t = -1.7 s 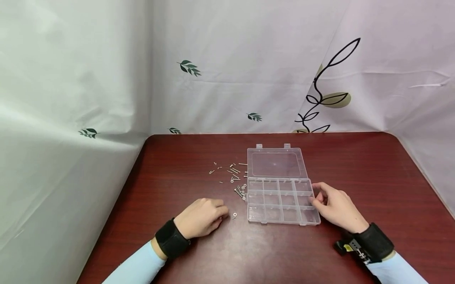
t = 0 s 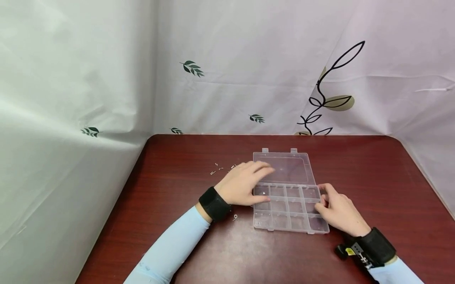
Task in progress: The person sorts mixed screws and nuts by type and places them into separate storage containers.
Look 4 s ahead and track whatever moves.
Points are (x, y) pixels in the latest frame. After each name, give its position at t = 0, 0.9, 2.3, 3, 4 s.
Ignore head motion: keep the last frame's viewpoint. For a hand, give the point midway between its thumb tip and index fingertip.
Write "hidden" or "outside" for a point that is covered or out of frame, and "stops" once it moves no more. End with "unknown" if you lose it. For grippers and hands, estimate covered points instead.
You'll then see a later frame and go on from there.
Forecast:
short silver screw: hidden hidden (234, 168) (258, 181) hidden
left hand: (272, 185) (238, 167) (231, 171) (256, 184) (252, 176)

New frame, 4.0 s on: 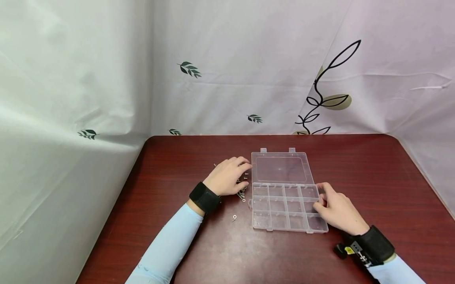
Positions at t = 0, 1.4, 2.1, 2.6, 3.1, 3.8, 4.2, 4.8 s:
short silver screw: (245, 178) (246, 177) (258, 181) (262, 186) (261, 193) stops
left hand: (251, 176) (246, 180) (257, 184) (267, 187) (264, 175) (252, 175) (248, 179) (245, 180)

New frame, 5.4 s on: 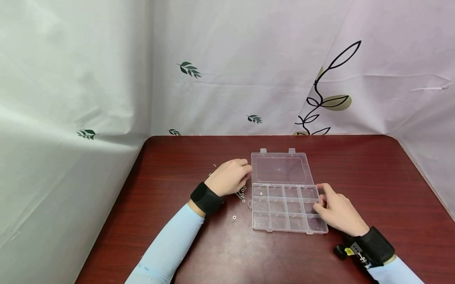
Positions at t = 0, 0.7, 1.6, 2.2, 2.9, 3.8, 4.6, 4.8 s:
short silver screw: (249, 175) (259, 183) (263, 194) stops
left hand: (247, 178) (256, 184) (263, 185) (245, 194) (245, 199) (244, 198) (243, 198) (244, 195)

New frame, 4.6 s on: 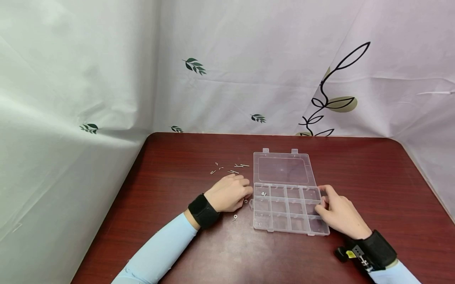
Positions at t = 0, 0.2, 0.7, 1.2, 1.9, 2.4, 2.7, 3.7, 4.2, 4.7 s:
short silver screw: (250, 195) (250, 191) (257, 187) (265, 185) (267, 195) stops
medium silver screw: hidden hidden hidden hidden hidden (237, 190) (237, 190) (239, 192) (249, 190) (280, 186)
left hand: (245, 197) (246, 194) (255, 189) (263, 187) (250, 188) (233, 189) (231, 194) (235, 200) (244, 194) (275, 189)

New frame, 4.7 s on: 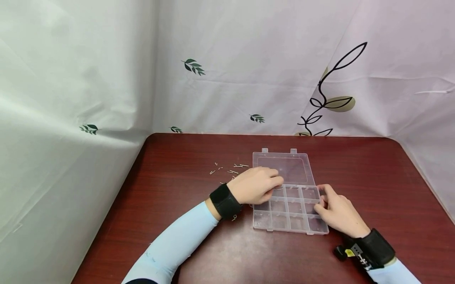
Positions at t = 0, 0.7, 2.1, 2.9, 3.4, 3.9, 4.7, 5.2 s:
medium silver screw: hidden hidden (243, 190) (244, 189) (249, 186) (273, 187) (271, 193) (271, 193)
left hand: (274, 189) (280, 192) (243, 195) (239, 195) (245, 189) (269, 187) (277, 189) (252, 181)

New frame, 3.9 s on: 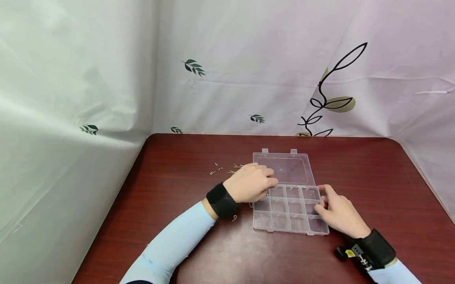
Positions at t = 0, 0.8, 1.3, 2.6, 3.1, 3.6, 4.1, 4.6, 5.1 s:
long silver screw: hidden hidden hidden (241, 170) (245, 171) (259, 184) (266, 201) (262, 206) (262, 206)
left hand: (269, 187) (277, 189) (252, 181) (240, 172) (242, 172) (255, 184) (265, 198) (275, 203) (260, 178)

